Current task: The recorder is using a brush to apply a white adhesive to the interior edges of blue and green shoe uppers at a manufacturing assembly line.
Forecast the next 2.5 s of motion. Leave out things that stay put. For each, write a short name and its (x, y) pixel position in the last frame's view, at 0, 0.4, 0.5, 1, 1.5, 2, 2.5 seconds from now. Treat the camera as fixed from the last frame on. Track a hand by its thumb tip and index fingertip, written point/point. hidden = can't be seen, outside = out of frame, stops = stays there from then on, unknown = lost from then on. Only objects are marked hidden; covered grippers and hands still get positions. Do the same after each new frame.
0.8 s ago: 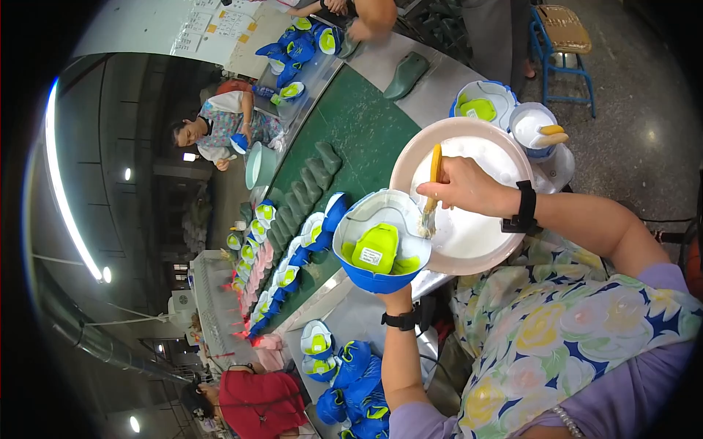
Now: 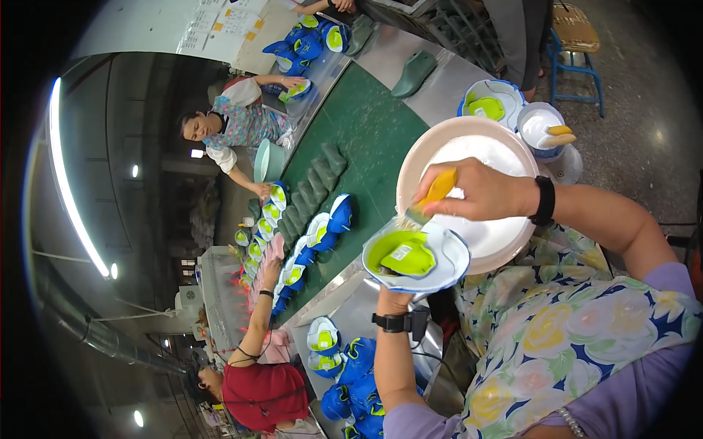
blue and green shoe upper: (415, 256) (419, 259) (421, 260) (427, 264) (397, 255) (352, 202) (344, 203)
yellow-handled glue brush: (429, 196) (408, 226) (416, 205) (411, 215) (421, 185) (483, 184) (489, 182)
right hand: (429, 212)/(425, 198) (412, 243)/(412, 228) (416, 220)/(419, 207) (419, 224)/(419, 209) (418, 193)/(429, 180) (479, 182)/(483, 177) (484, 178)/(485, 171)

